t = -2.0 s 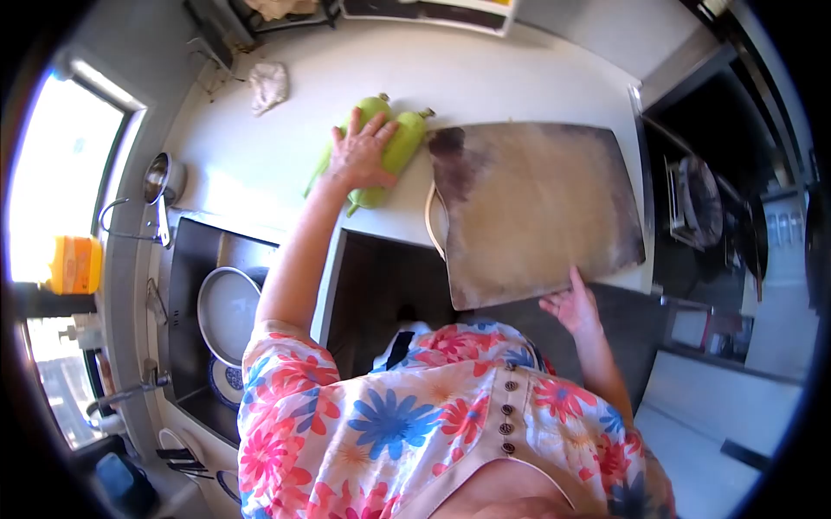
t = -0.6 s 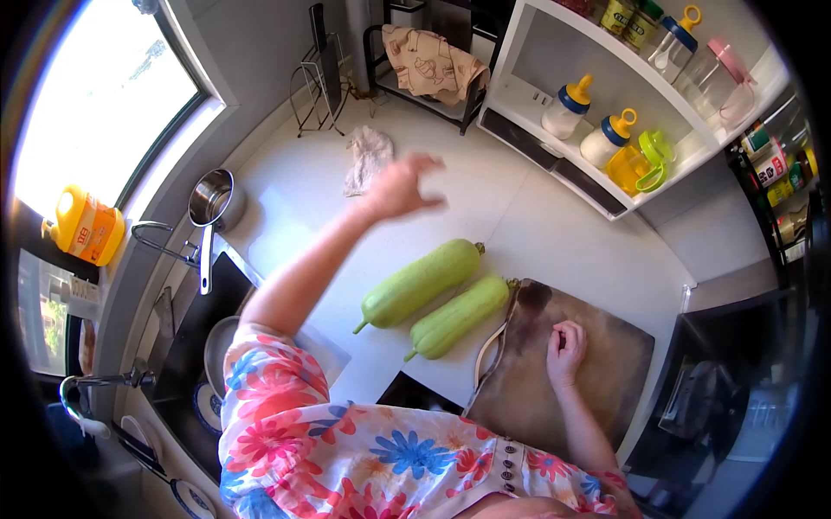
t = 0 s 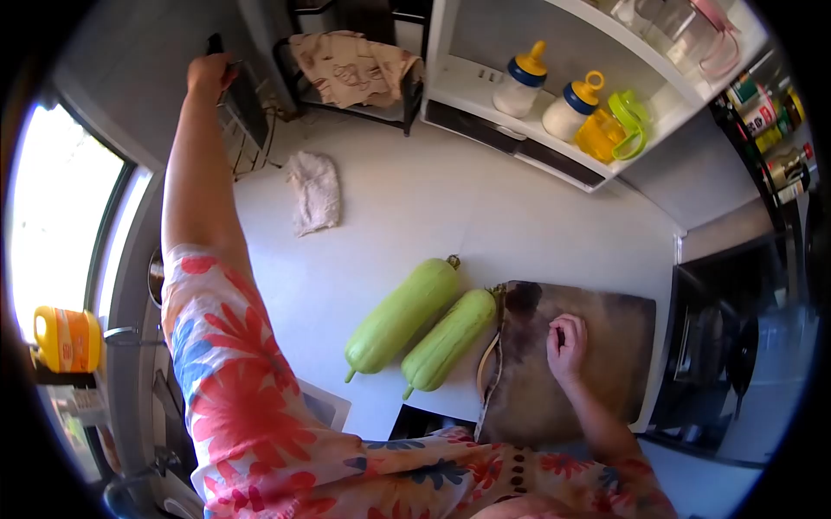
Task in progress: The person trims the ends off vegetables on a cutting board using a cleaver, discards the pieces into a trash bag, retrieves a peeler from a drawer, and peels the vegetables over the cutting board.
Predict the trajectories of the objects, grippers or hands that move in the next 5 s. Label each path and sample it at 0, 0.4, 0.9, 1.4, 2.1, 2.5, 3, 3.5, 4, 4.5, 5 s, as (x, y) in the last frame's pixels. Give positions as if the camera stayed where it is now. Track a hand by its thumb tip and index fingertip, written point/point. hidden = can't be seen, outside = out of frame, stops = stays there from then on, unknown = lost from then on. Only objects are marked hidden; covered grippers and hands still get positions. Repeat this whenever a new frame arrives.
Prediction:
shorter green gourd: (449, 340) (449, 340) (449, 340) (449, 340) (502, 355) (558, 369) (560, 368) (562, 372) (592, 379) (540, 369) (542, 355)
black-handled cleaver: (238, 93) (218, 51) (180, 84) (646, 376) (617, 362) (626, 365) (622, 373) (596, 358) stops
left hand: (228, 52)/(227, 59) (196, 9)/(192, 19) (193, 55)/(211, 38) (606, 404)/(600, 377) (507, 377)/(493, 328) (555, 389)/(558, 350) (554, 389)/(558, 351) (552, 391)/(559, 358) (599, 400)/(592, 364) (537, 373)/(524, 356) (550, 358)/(528, 330)
right hand: (553, 330)/(555, 326) (554, 329)/(555, 326) (553, 327)/(556, 324) (626, 364)/(612, 355) (614, 383)/(614, 379) (629, 388)/(632, 387) (629, 399)/(634, 397) (599, 384)/(602, 382) stops

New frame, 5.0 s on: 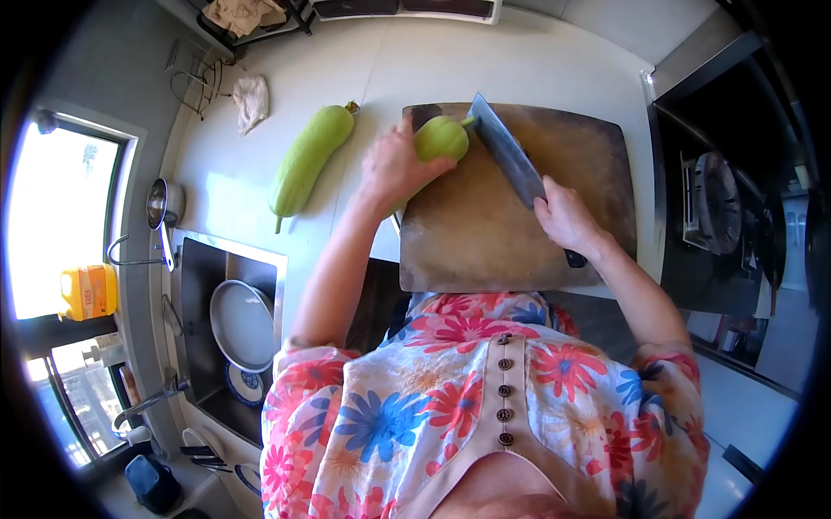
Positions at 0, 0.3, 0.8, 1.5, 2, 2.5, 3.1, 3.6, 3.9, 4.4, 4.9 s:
shorter green gourd: (423, 153) (447, 170) (453, 172) (431, 161) (359, 160) (357, 174) stops
longer green gourd: (310, 158) (310, 158) (310, 158) (310, 158) (310, 158) (317, 151) (417, 196) (441, 210) (444, 209) (438, 194) (400, 169)
black-handled cleaver: (517, 166) (537, 149) (523, 164) (500, 158) (538, 182) (531, 182) (537, 172) (523, 187) (518, 184) (500, 182) (523, 176)
gourd end pieces: hidden (505, 151) (509, 147) (514, 141) (504, 114) (512, 129) stops
left hand: (442, 160)/(407, 134) (458, 196)/(438, 154) (459, 198)/(443, 160) (442, 190)/(418, 142) (376, 171)/(344, 139) (329, 156)/(301, 118) (421, 220)/(399, 158) (445, 236)/(425, 174) (443, 235)/(426, 178) (432, 234)/(413, 162) (411, 180)/(386, 156)
right hand: (536, 199)/(544, 197) (557, 195)/(567, 199) (554, 207)/(564, 208) (518, 193)/(524, 193) (551, 218)/(553, 219) (543, 223)/(547, 220) (549, 213)/(556, 215) (549, 233)/(549, 230) (548, 228)/(558, 230) (520, 218)/(524, 218) (540, 216)/(539, 220)

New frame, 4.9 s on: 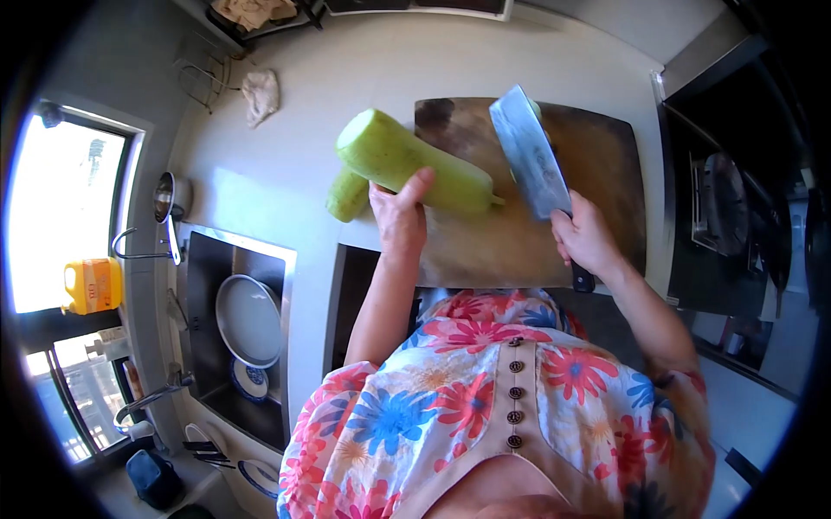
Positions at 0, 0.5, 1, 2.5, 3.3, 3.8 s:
longer green gourd: (415, 162) (407, 216) (406, 217) (290, 156) stops
black-handled cleaver: (538, 171) (514, 187) (509, 189) (603, 167) stops
gourd end pieces: (536, 117) (536, 117) (536, 117) (536, 117) (535, 149) (530, 169)
left hand: (427, 173)/(401, 149) (408, 231)/(382, 210) (421, 233)/(388, 205) (377, 143)/(359, 106) (533, 128)/(552, 83) (542, 152)/(539, 124)
right hand: (554, 212)/(553, 216) (530, 236)/(532, 239) (528, 230)/(535, 232) (584, 198)/(599, 171) (520, 181)/(526, 155) (533, 190)/(540, 164)

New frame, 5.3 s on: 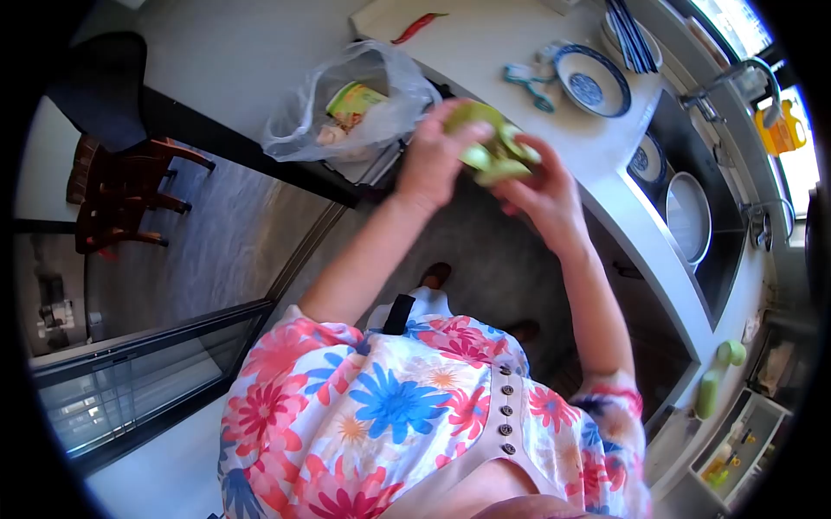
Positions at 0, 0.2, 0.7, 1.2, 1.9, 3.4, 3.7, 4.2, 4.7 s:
gourd end pieces: (491, 145) (361, 99) (373, 88) hidden hidden hidden hidden hidden hidden
small dark plastic drawer: (734, 416) (734, 416) (734, 416) (734, 416) (734, 416) (743, 427) stops
left hand: (481, 127)/(478, 106) (338, 74)/(346, 78) (427, 112)/(422, 88) (696, 339)/(703, 330) (725, 403)/(727, 403) (742, 408)/(737, 411) (737, 411)/(733, 413) stops
right hand: (501, 184)/(512, 141) (371, 106)/(379, 76) (562, 241)/(563, 221) (646, 455)/(657, 459) (652, 480)/(653, 480) stops

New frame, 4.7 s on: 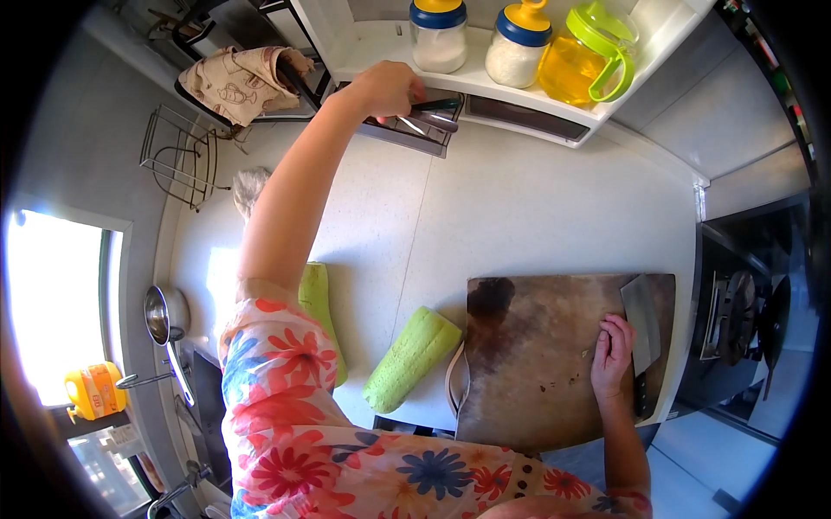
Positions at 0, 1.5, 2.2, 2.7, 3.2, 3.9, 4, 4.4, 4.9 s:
metal peeler: hidden (410, 127) (413, 153) (409, 121) (382, 291) (424, 453) (443, 443) (511, 382) (510, 405)
left hand: (400, 111)/(416, 101) (378, 129)/(395, 128) (391, 162)/(394, 156) (413, 132)/(414, 122) (383, 334)/(380, 319) (433, 475)/(428, 470) (448, 469)/(442, 462) (500, 413)/(492, 403) (508, 445)/(502, 434)

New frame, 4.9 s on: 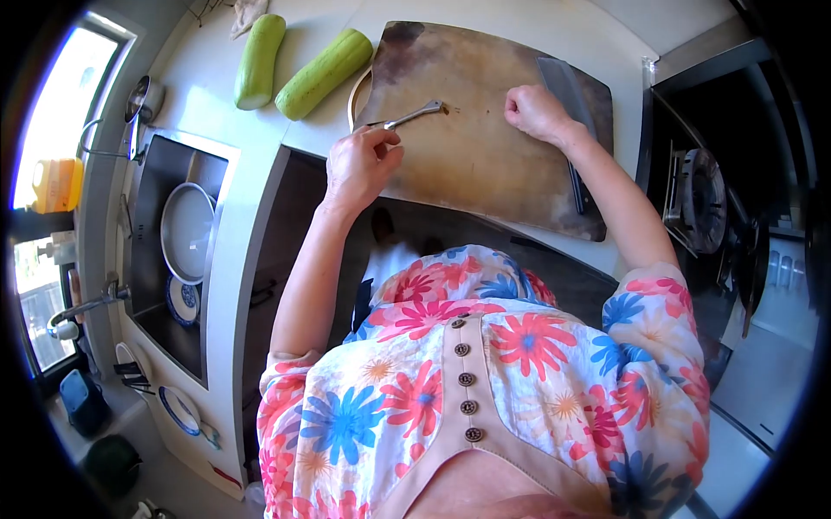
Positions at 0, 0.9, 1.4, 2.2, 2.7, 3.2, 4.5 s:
shorter green gourd: (323, 74) (323, 74) (323, 74) (323, 74) (323, 74) (323, 74) (379, 103)
metal peeler: (408, 117) (400, 119) (400, 119) (400, 119) (400, 119) (403, 119) (420, 83)
left hand: (399, 150)/(394, 140) (456, 217)/(474, 222) (437, 223)/(453, 226) (239, 497)/(235, 492) (227, 488)/(223, 488) (198, 318)/(191, 310) (344, 76)/(393, 97)
right hand: (511, 112)/(513, 115) (484, 144)/(484, 163) (459, 175)/(452, 201) (238, 388)/(244, 401) (243, 297)/(247, 294) (417, 113)/(410, 105) (409, 85)/(445, 89)

